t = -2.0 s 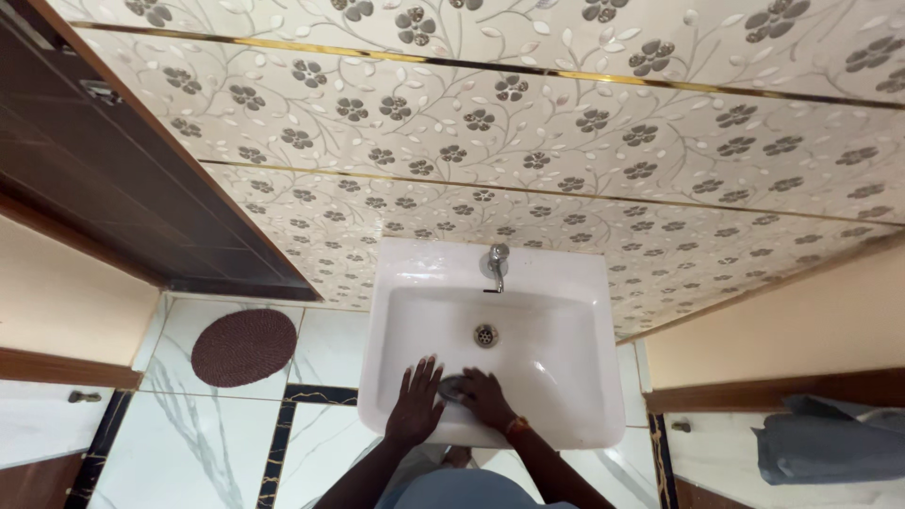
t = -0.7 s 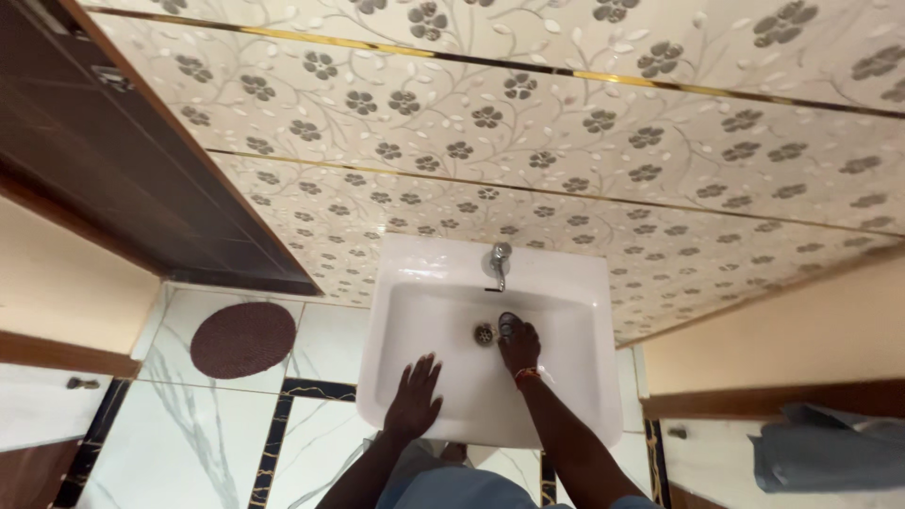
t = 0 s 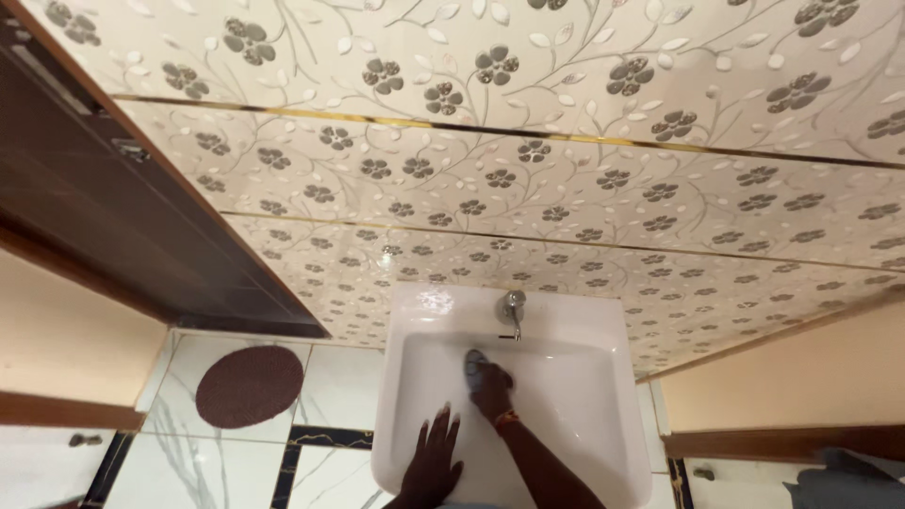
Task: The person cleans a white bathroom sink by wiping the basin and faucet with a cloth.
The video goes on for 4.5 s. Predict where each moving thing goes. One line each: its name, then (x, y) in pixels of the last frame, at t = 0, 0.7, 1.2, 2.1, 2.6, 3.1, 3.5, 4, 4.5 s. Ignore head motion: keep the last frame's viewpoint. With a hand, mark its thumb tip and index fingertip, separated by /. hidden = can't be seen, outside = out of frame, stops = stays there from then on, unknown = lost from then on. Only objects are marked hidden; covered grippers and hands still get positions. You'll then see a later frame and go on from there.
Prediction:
small grey scrubbing cloth: (477, 368) (504, 368) (462, 382) (464, 379) (507, 417) (491, 365) (446, 440) (541, 407) (573, 379)
left hand: (463, 468)/(453, 418) (465, 431)/(451, 384) (437, 378)/(423, 344) (431, 378)/(418, 349) (431, 380)/(419, 352) (433, 379)/(420, 351) (433, 381)/(419, 353) (439, 378)/(423, 348) (535, 453)/(513, 418)
right hand: (470, 384)/(476, 354) (496, 385)/(506, 355) (455, 402)/(459, 370) (456, 398)/(459, 371) (511, 430)/(514, 398) (487, 380)/(486, 358) (458, 464)/(448, 438) (542, 414)/(536, 401) (588, 390)/(571, 376)

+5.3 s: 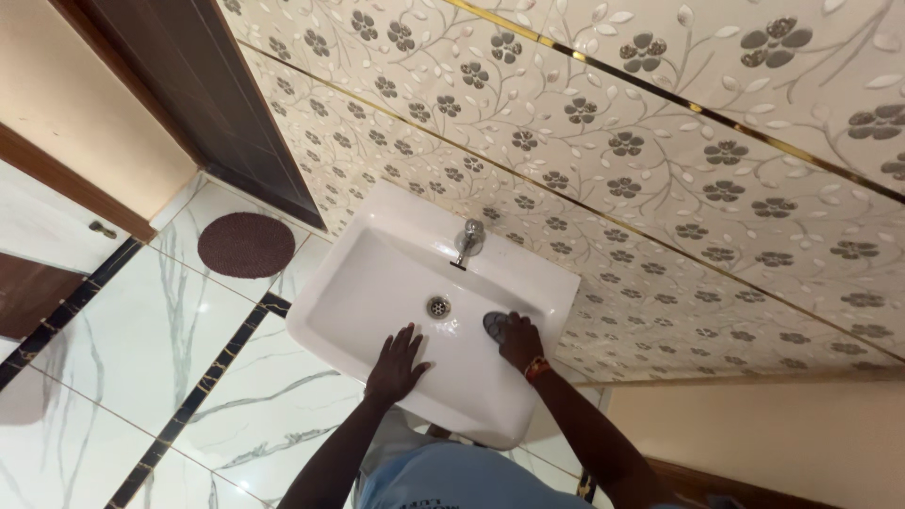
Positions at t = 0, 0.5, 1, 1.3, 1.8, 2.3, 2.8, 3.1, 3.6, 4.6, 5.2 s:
small grey scrubbing cloth: (496, 325) (443, 360) (491, 322) (455, 368) (474, 320) (468, 331) (434, 354) (466, 309) (422, 347) (378, 250) (410, 306)
left hand: (428, 365)/(417, 335) (430, 364)/(420, 334) (429, 364)/(418, 336) (432, 362)/(420, 333) (431, 365)/(421, 335) (430, 363)/(420, 333) (433, 362)/(422, 332) (433, 363)/(419, 334) (418, 356)/(402, 319) (342, 290)/(355, 266) (403, 319)/(412, 287)
right hand: (505, 342)/(502, 323) (446, 376)/(448, 352) (499, 334)/(498, 322) (462, 387)/(460, 364) (483, 336)/(478, 311) (472, 353)/(472, 323) (439, 379)/(443, 339) (462, 331)/(473, 294) (422, 365)/(429, 338) (374, 271)/(379, 240) (420, 282)/(420, 271)

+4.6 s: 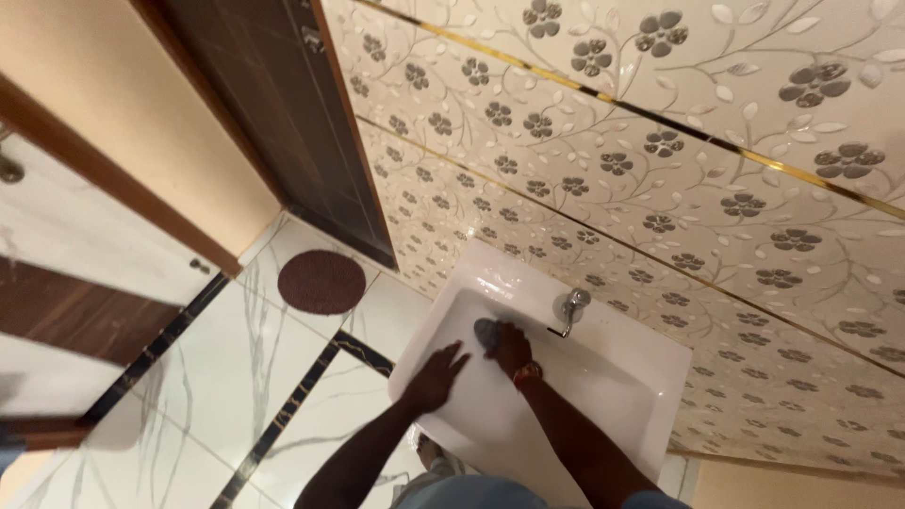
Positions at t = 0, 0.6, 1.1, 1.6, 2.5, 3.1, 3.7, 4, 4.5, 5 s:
small grey scrubbing cloth: (486, 332) (520, 397) (541, 433) (481, 336) (480, 332) (580, 457) (508, 338) (538, 369) (502, 338) (507, 343)
left hand: (452, 377)/(467, 352) (515, 413)/(521, 375) (529, 448)/(546, 424) (501, 349)/(503, 319) (496, 346)/(501, 322) (582, 468)/(586, 466) (511, 367)/(528, 348) (550, 412)/(563, 371) (511, 355)/(520, 331) (579, 423)/(600, 408)
right hand: (483, 354)/(488, 322) (536, 375)/(536, 363) (568, 301)/(578, 279) (576, 312)/(584, 282) (577, 316)/(583, 284) (579, 316)/(585, 286) stops

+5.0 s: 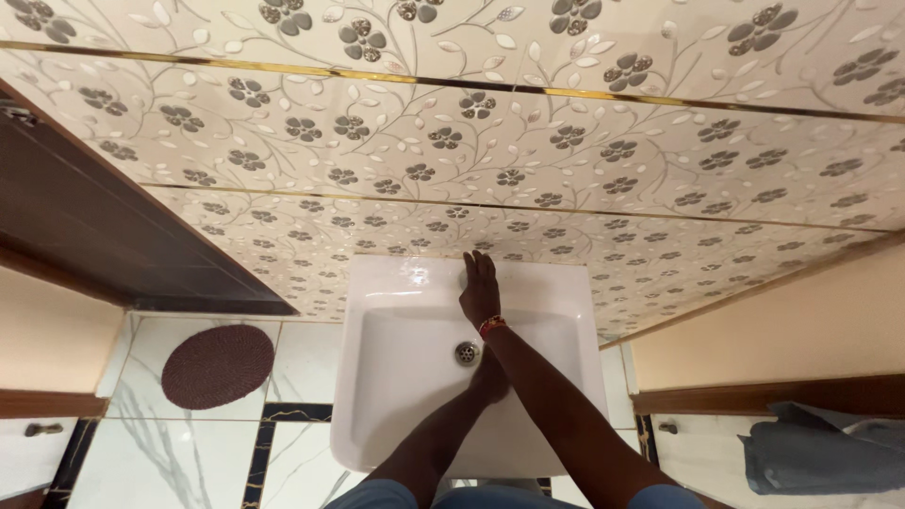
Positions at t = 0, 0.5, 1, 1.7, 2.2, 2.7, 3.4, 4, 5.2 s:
small grey scrubbing cloth: (422, 341) (428, 343) (445, 396) (389, 373) (498, 338) (381, 341) (381, 394) (362, 421) (379, 373)
left hand: (516, 375)/(526, 353) (424, 356)/(433, 333) (438, 419)/(440, 388) (369, 363)/(346, 333) (372, 368)/(348, 337) (375, 380)/(354, 340) (372, 375)/(354, 339) (369, 372)/(353, 340) (369, 371)/(343, 335)
right hand: (474, 284)/(467, 255) (472, 285)/(465, 257) (456, 316)/(455, 292) (399, 390)/(399, 372) (493, 353)/(500, 326) (389, 360)/(380, 330) (395, 416)/(377, 382) (383, 445)/(359, 397) (392, 398)/(373, 363)

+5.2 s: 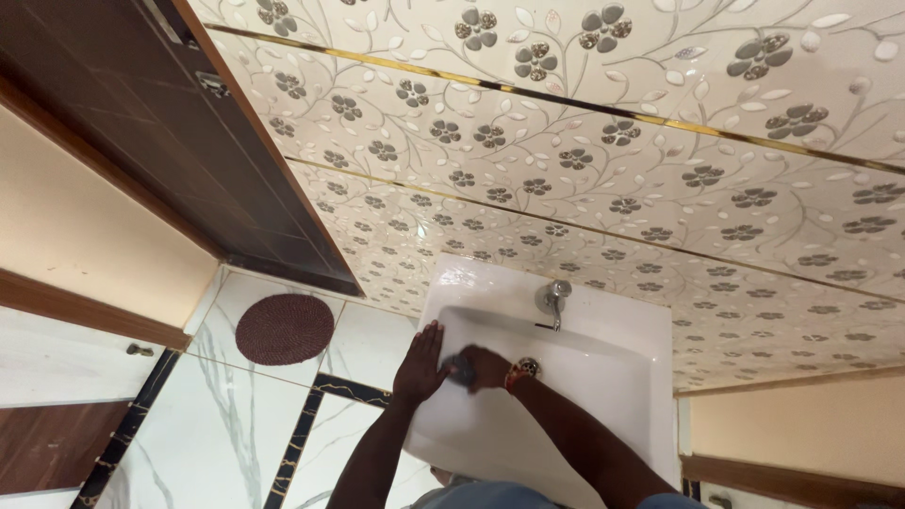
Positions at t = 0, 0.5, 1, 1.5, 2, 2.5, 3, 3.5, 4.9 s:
small grey scrubbing cloth: (461, 370) (472, 374) (459, 408) (492, 391) (569, 416) (557, 388) (562, 358) (484, 342) (537, 434)
right hand: (469, 398)/(456, 359) (478, 403)/(473, 350) (475, 429)/(459, 401) (488, 417)/(482, 393) (528, 428)/(549, 409) (519, 407)/(543, 377) (515, 368)/(551, 343) (454, 362)/(473, 328) (524, 427)/(531, 425)

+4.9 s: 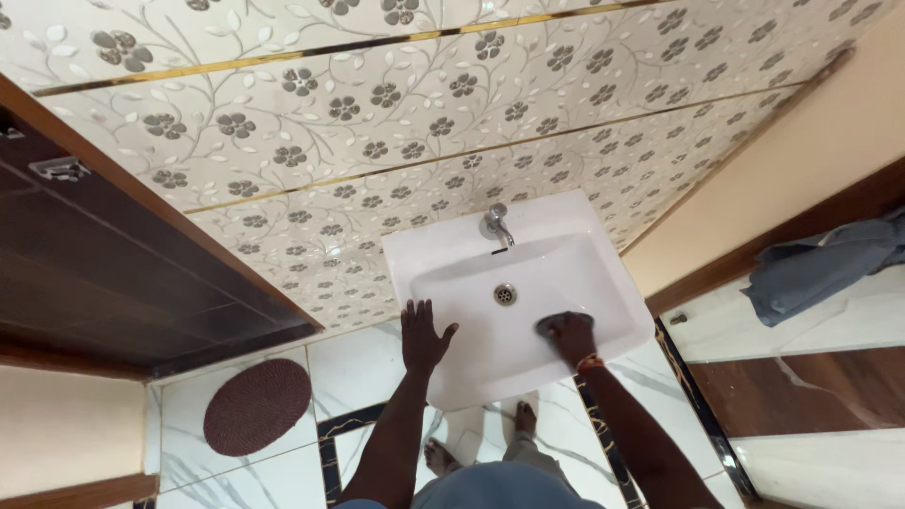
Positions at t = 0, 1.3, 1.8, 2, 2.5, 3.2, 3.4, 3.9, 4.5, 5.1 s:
small grey scrubbing cloth: (557, 325) (513, 341) (495, 342) (529, 331) (469, 349) (520, 325) (463, 338) (554, 299) (484, 350) (569, 292)
right hand: (546, 326)/(548, 322) (512, 336)/(516, 335) (497, 338)/(497, 334) (532, 324)/(536, 322) (473, 351)/(481, 341) (512, 332)/(522, 309) (461, 352)/(461, 319) (545, 306)/(558, 284) (485, 365)/(491, 341) (560, 307)/(576, 283)

